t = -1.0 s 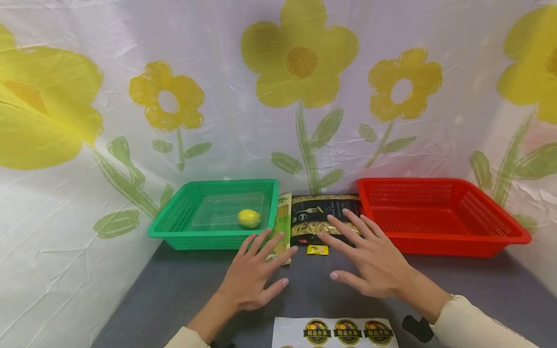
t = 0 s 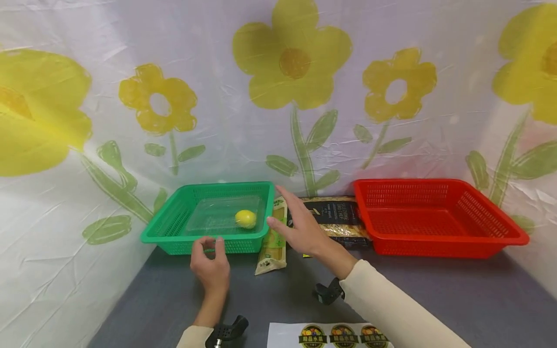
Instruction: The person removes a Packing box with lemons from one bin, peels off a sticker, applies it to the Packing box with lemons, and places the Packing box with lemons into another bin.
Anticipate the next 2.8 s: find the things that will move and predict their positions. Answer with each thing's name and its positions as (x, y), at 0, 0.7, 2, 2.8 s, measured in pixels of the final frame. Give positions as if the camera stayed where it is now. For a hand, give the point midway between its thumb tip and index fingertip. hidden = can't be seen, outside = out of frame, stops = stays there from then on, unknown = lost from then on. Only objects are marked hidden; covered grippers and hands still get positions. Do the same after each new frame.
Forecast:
clear plastic box with lemon: (224, 216) (224, 216) (211, 218) (216, 210)
left hand: (211, 238) (203, 237) (200, 238) (199, 241)
right hand: (266, 201) (254, 188) (235, 214) (246, 199)

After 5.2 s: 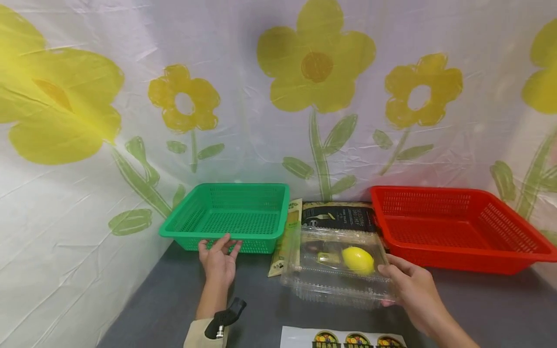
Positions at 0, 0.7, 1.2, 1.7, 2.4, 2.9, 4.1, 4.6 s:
clear plastic box with lemon: (338, 265) (345, 278) stops
left hand: (215, 234) (214, 233) (216, 234) (207, 235) (270, 244) (290, 313) (301, 339) (300, 338)
right hand: (372, 259) (380, 270) (380, 269) (393, 262) (365, 278) (318, 318) (313, 338) (313, 336)

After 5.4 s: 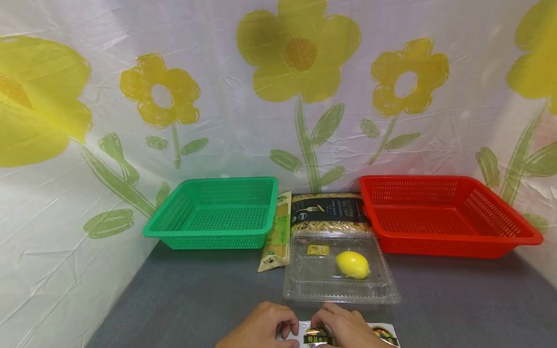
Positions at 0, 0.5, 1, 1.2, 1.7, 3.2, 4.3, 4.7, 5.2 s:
round black and gold sticker: (316, 337) (317, 338) (317, 336) (319, 334) (318, 330) (335, 252) stops
left hand: (292, 335) (292, 334) (292, 333) (291, 334) (292, 333) (318, 254) stops
right hand: (304, 335) (304, 335) (303, 335) (302, 332) (305, 326) (331, 246) stops

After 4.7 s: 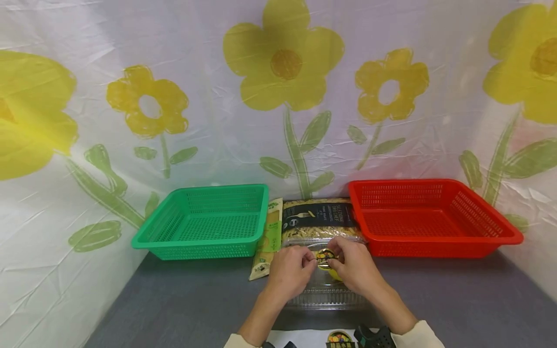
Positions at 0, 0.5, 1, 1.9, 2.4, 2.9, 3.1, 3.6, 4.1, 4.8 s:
clear plastic box with lemon: (327, 276) (327, 276) (327, 276) (327, 276) (327, 276) (327, 276) (327, 276) (330, 274) (329, 274) (322, 251)
round black and gold sticker: (326, 259) (324, 260) (324, 261) (325, 257) (325, 257) (325, 257) (325, 257) (325, 258) (323, 258) (316, 238)
left hand: (307, 261) (308, 260) (306, 261) (292, 250) (278, 248) (275, 251) (275, 251) (277, 254) (274, 255) (267, 232)
right hand: (320, 255) (321, 254) (321, 247) (354, 216) (415, 203) (474, 218) (486, 232) (479, 240) stops

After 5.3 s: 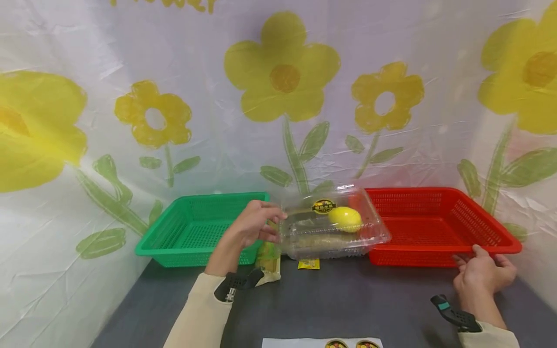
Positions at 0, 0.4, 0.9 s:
clear plastic box with lemon: (332, 224) (370, 206) (402, 206)
round black and gold sticker: (324, 206) (362, 189) (393, 189)
left hand: (278, 211) (320, 198) (351, 198)

